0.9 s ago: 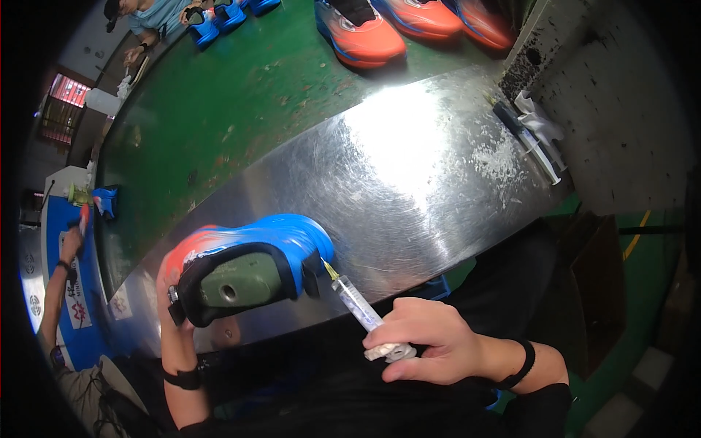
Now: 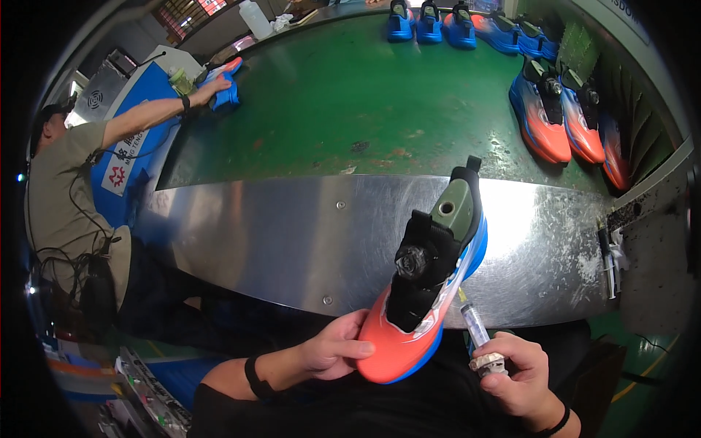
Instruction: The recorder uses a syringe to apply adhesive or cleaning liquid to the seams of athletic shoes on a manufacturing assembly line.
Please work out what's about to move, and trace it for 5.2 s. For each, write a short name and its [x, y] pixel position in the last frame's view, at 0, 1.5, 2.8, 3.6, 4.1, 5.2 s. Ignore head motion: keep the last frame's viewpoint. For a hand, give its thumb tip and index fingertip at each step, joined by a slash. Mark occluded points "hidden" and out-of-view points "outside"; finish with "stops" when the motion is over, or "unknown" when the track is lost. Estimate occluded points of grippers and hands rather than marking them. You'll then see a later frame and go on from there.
orange and blue athletic shoe: [427, 283] [482, 272] [470, 273] [533, 124] stops
clear syringe with yellow tip: [478, 332] [537, 388] [547, 360] [579, 317] [530, 341] [513, 333]
left hand: [372, 348]/[393, 318] [497, 327]/[517, 315] [454, 337]/[482, 328] [504, 200]/[507, 207] [513, 319]/[521, 317] [520, 298]/[525, 304]
right hand: [479, 385]/[476, 356] outside/[521, 420] [515, 394]/[532, 383] [554, 354]/[572, 328] [516, 390]/[525, 366] [489, 370]/[502, 359]

